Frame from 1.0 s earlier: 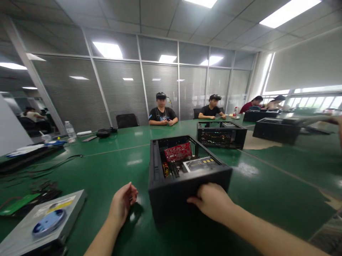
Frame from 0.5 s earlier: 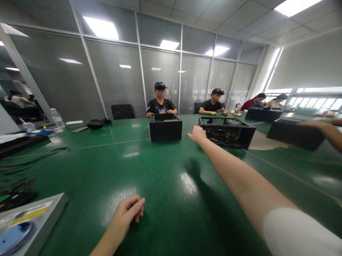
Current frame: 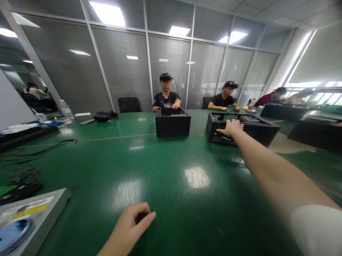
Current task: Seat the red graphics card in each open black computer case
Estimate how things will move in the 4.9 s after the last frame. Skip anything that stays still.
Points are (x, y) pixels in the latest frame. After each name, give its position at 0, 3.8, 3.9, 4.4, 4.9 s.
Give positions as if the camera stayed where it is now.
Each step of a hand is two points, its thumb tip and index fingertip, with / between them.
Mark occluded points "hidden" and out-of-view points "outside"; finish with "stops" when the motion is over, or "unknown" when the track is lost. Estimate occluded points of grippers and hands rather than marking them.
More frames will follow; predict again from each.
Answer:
open black computer case with red card and silver power supply: (242, 130) (195, 203) (189, 194) (171, 111) (171, 111)
open black computer case with blue fan: (318, 134) (318, 134) (318, 134) (318, 134) (244, 135)
left hand: (155, 213)/(145, 226) (114, 199)/(122, 186) (107, 197)/(115, 185) (117, 191)/(120, 184) (137, 195)/(139, 189)
right hand: (218, 127)/(222, 123) outside outside (166, 159)/(170, 144) (233, 133)/(240, 130)

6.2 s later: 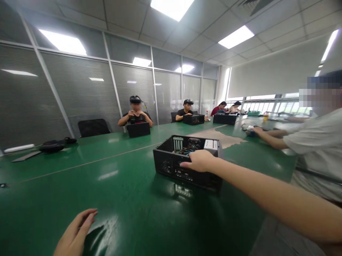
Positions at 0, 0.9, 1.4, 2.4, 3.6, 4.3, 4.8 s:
open black computer case with blue fan: (188, 161) outside (178, 251) (182, 241) outside (113, 140) (113, 140)
right hand: (181, 163)/(194, 160) (126, 247)/(143, 217) (156, 204)/(152, 200) (158, 180)/(157, 179) outside/(148, 240) (113, 188)/(120, 173) (127, 219)/(129, 207)

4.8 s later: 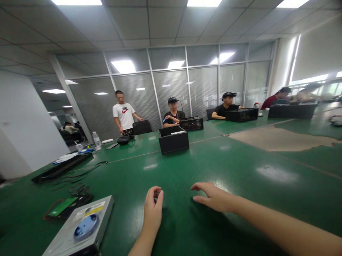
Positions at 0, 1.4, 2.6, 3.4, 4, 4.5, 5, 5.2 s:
left hand: (162, 191)/(162, 190) (163, 203)/(160, 203) (163, 202)/(159, 205) (164, 201)/(160, 198) (166, 201)/(161, 197) (166, 201)/(161, 195) (165, 204)/(160, 198) (165, 203)/(161, 200)
right hand: (195, 199)/(192, 191) (220, 187)/(217, 182) (223, 181)/(221, 177) (222, 183)/(219, 179) (222, 186)/(219, 182) (222, 186)/(219, 183) stops

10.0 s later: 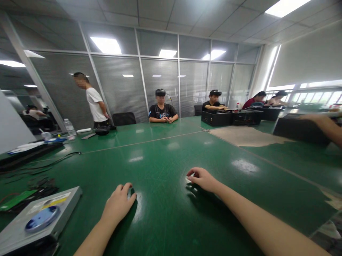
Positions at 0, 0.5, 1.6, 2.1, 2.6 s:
open black computer case with red card and dark-labelled power supply: (301, 129) (301, 129) (301, 129) (220, 132) (217, 134)
right hand: (189, 179)/(188, 178) (189, 179)/(188, 177) (192, 170)/(191, 166) (224, 129)/(230, 124) (222, 134)/(228, 129)

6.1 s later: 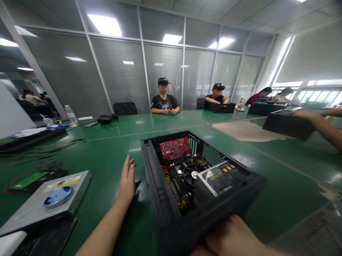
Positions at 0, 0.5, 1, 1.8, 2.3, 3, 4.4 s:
open black computer case with red card and dark-labelled power supply: (198, 185) (175, 113) stops
left hand: (132, 166)/(129, 157) (135, 167)/(134, 160) (141, 168)/(141, 164) (150, 175)/(148, 169) (150, 177)/(149, 171) (149, 180)/(149, 173) (149, 175)/(146, 171)
right hand: (186, 229)/(197, 225) (162, 151)/(164, 149) (183, 175)/(183, 173) (195, 166)/(195, 166) (194, 168)/(194, 168) (194, 169)/(193, 170) (194, 168)/(193, 167)

